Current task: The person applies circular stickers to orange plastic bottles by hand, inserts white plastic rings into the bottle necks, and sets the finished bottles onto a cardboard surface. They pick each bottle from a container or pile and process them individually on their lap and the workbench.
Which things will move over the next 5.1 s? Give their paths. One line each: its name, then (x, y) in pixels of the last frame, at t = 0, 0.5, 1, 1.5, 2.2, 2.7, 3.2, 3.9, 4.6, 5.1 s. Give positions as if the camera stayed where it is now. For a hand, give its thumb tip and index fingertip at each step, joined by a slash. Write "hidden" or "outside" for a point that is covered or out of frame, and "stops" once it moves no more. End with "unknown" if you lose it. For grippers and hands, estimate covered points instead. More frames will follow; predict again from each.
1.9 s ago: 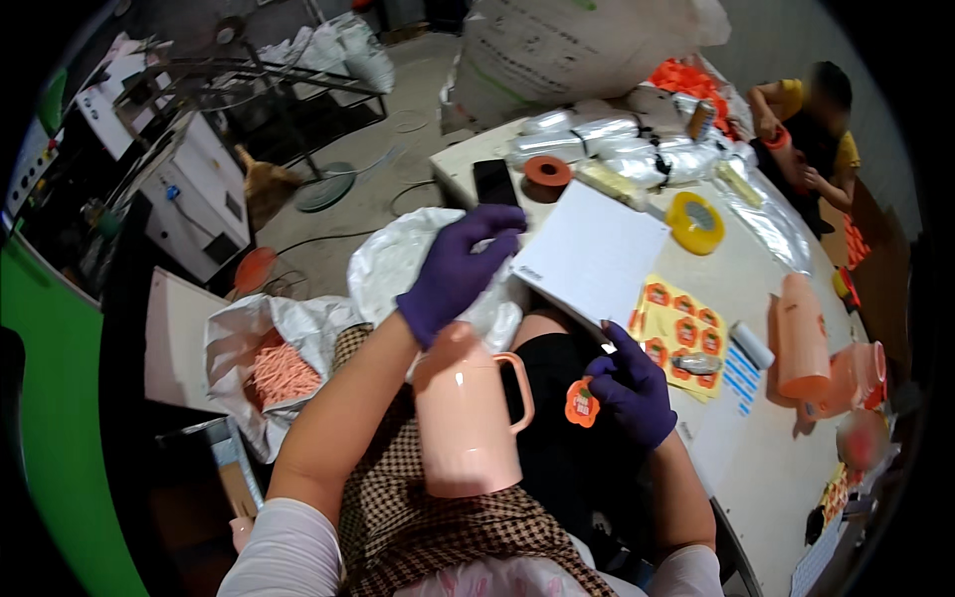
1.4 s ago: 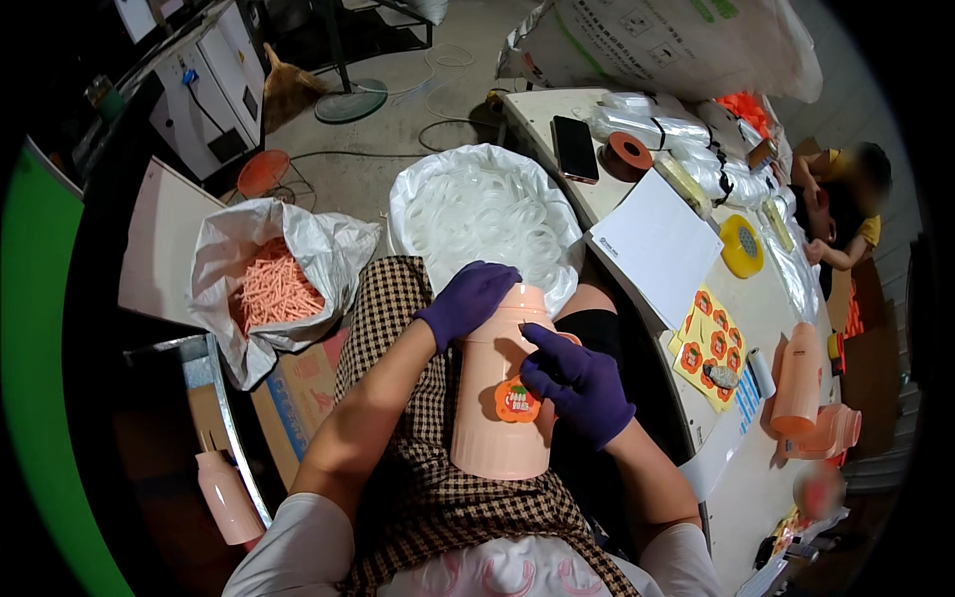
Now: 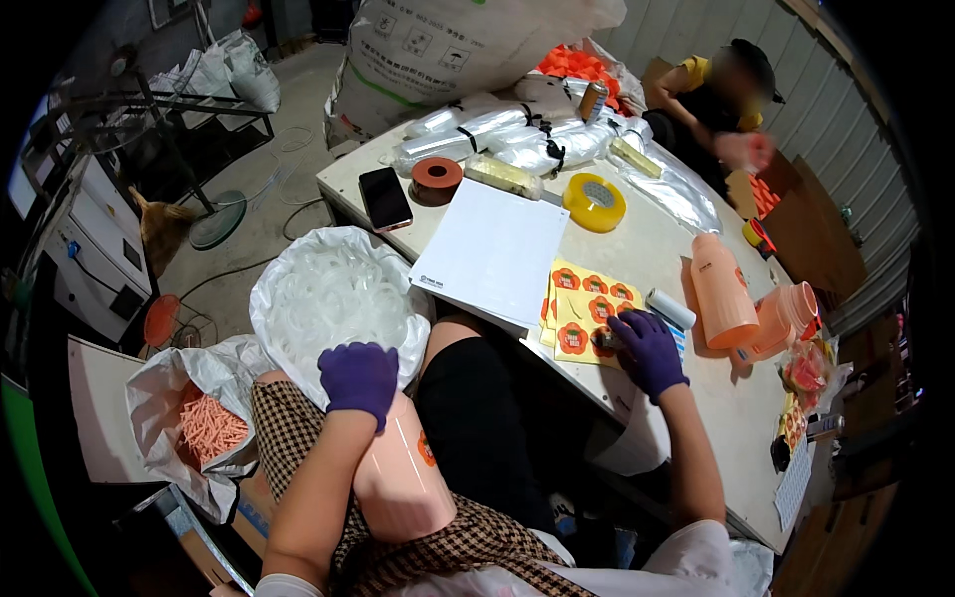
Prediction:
peach plastic bottle with handle: (397, 466) (390, 456) (390, 456) (390, 456) (379, 460) (367, 464) (357, 465) (416, 473) (720, 158) (714, 158)
round orange sticker: (425, 448) (425, 452) (425, 452) (425, 452) hidden hidden hidden (452, 470) hidden hidden
blank white backing sheet: (491, 252) (491, 252) (491, 252) (491, 252) (491, 252) (491, 252) (491, 252) (491, 252) (491, 252) (486, 306)
small metal knife: (609, 342) (480, 294) hidden hidden hidden hidden hidden (609, 319) stops
small clear label with black text: (431, 281) (431, 281) hidden hidden (351, 463) (354, 447) (360, 444) (392, 470) hidden hidden
left hand: (390, 355)/(374, 360) (426, 299)/(444, 269) (424, 299)/(436, 278) (356, 316)/(357, 288) (344, 436)/(365, 434) (362, 441)/(363, 449) (369, 436)/(359, 446) (408, 388)/(397, 382) (324, 449)/(324, 441) (361, 459)/(359, 451)
right hand: (617, 349)/(610, 327) (497, 304)/(481, 285) (469, 294)/(455, 285) (490, 345)/(467, 326) (429, 429)/(382, 454) (421, 418)/(372, 439) (422, 418)/(379, 433) (490, 410)/(494, 340) (595, 275)/(626, 234) (538, 361)/(536, 338)

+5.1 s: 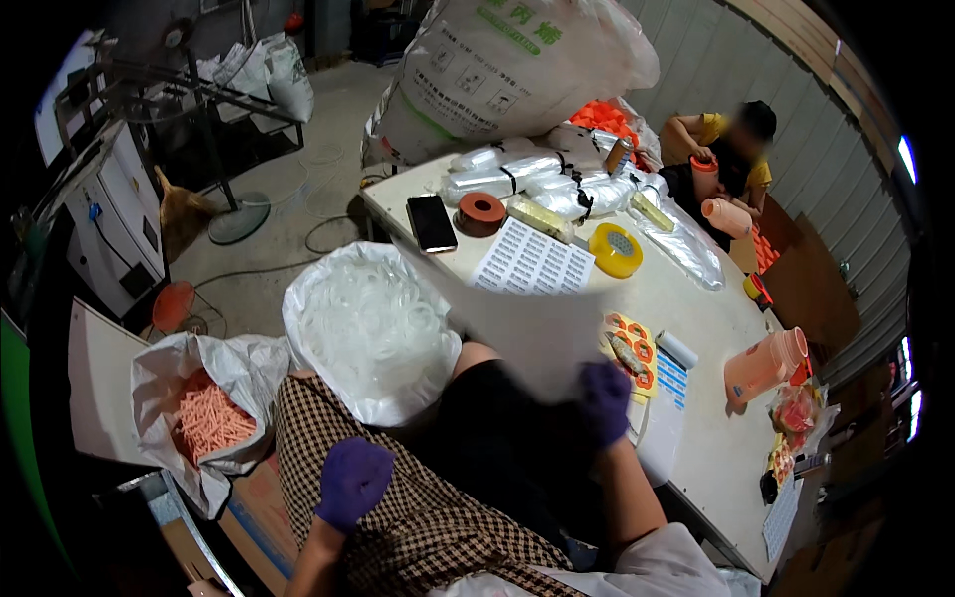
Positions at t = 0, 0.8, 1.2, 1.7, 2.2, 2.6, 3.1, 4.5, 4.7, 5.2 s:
peach plastic bottle with handle: hidden outside outside outside (228, 513) (239, 532) (264, 556) (234, 511) (241, 506) (292, 485)
peach plastic sprue stick: hidden hidden hidden hidden (351, 435) (312, 512) (312, 522) hidden hidden hidden
translucent white plastic ring: hidden hidden hidden hidden hidden hidden hidden (352, 400) (277, 503) hidden
left hand: (388, 464)/(387, 456) (286, 563)/(280, 555) outside outside (225, 550)/(221, 540) (297, 543)/(211, 502) (331, 526)/(277, 506) (304, 503)/(249, 468) (315, 503)/(260, 462) (330, 499)/(273, 452)
right hand: (564, 383)/(565, 363) (541, 442)/(538, 426) (531, 467)/(523, 453) (576, 494)/(567, 483) (356, 520)/(334, 418) (318, 546)/(284, 470) (342, 550)/(309, 537) (349, 411)/(346, 397) (311, 518)/(284, 501) (301, 506)/(296, 501)

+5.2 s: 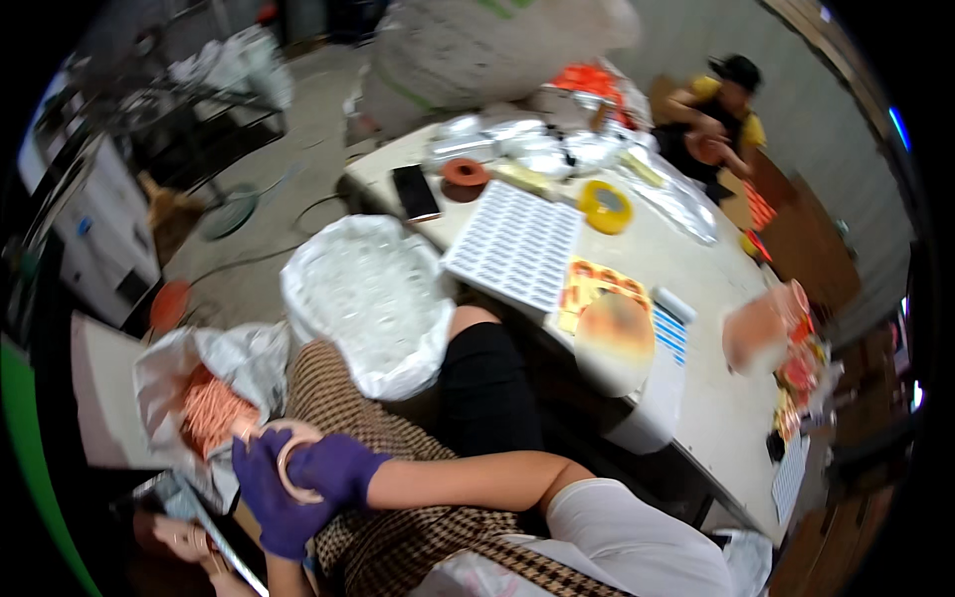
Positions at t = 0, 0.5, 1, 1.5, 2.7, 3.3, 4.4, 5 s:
peach plastic bottle with handle: (291, 460) (360, 413) (409, 409) (425, 413) (409, 419) stops
round orange sticker: hidden (641, 332) (641, 332) (641, 332) (641, 332) (641, 332) (631, 327) (702, 225)
small metal knife: (621, 308) (621, 308) (621, 308) (621, 308) (615, 296) (649, 332) hidden hidden
small blue label: hidden hidden (680, 358) (428, 352) hidden hidden hidden hidden
left hand: (334, 475)/(274, 432) (394, 508)/(401, 486) (397, 456)/(450, 479) (429, 502)/(466, 497) (502, 366)/(530, 337) (607, 366)/(613, 332) stops
right hand: (308, 485)/(302, 480) (659, 364)/(668, 342) (676, 358)/(681, 354) (429, 344)/(432, 342) (614, 307)/(616, 289) (640, 337)/(652, 316) (623, 325)/(627, 317) (699, 266)/(694, 249)

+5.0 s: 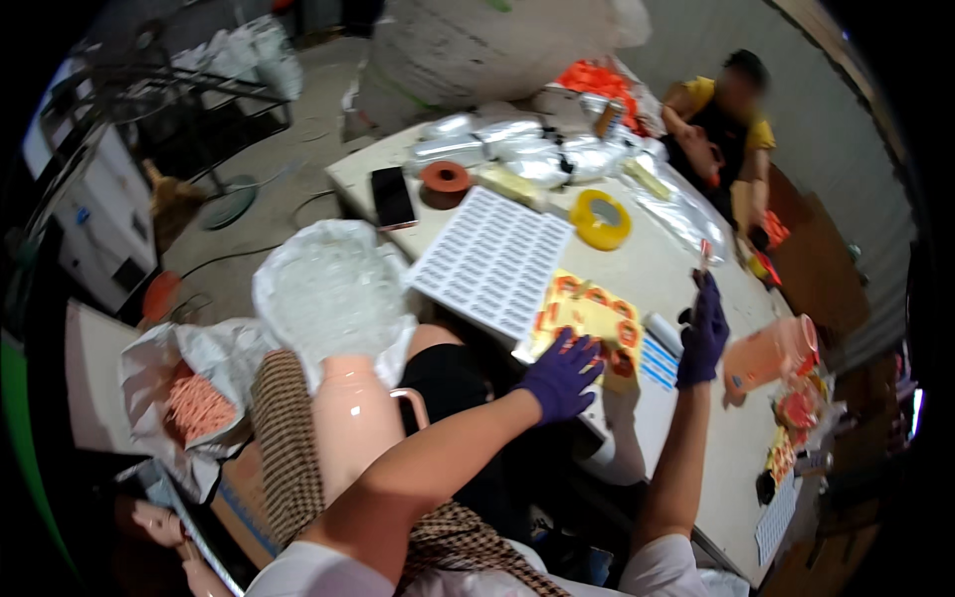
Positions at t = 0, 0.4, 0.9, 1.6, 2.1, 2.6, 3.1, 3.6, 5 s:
peach plastic bottle with handle: (358, 433) (358, 433) (358, 433) (360, 449) (369, 458) (379, 453) (368, 447) (373, 451) (391, 459)
round orange sticker: (704, 251) (411, 443) (349, 450) (352, 454) (375, 478) (413, 450) (401, 452) hidden hidden
small clear label with black text: hidden hidden hidden hidden hidden (499, 316) (446, 373) (383, 438) (389, 444)
left hand: (591, 396)/(603, 362) (291, 355)/(295, 330) (267, 442)/(268, 420) (376, 445)/(353, 381) (345, 370)/(337, 373) (386, 350)/(374, 351) (323, 374)/(330, 357) (351, 439)/(345, 396) (377, 470)/(358, 426)
right hand: (698, 295)/(695, 275) (449, 475)/(434, 454) (399, 479)/(378, 459) (391, 511)/(379, 475) (519, 455)/(524, 428) (510, 305)/(513, 298) (563, 268)/(561, 249) (411, 455)/(386, 439) (384, 390)/(393, 366)

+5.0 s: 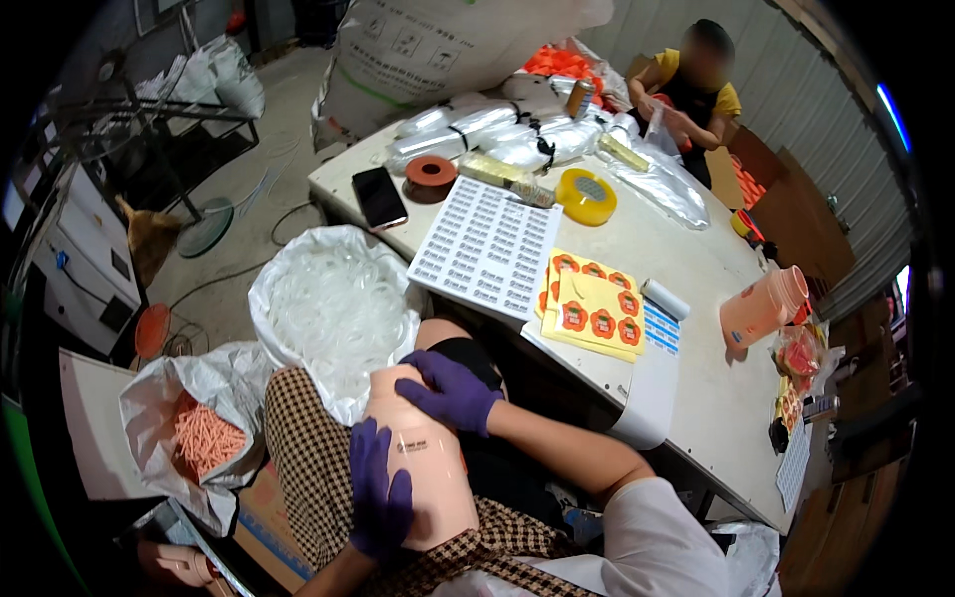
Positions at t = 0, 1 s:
peach plastic bottle with handle: (419, 460) (709, 199)
left hand: (406, 473)/(379, 432) (602, 378)/(612, 338)
right hand: (401, 391)/(405, 366) (584, 268)/(587, 264)

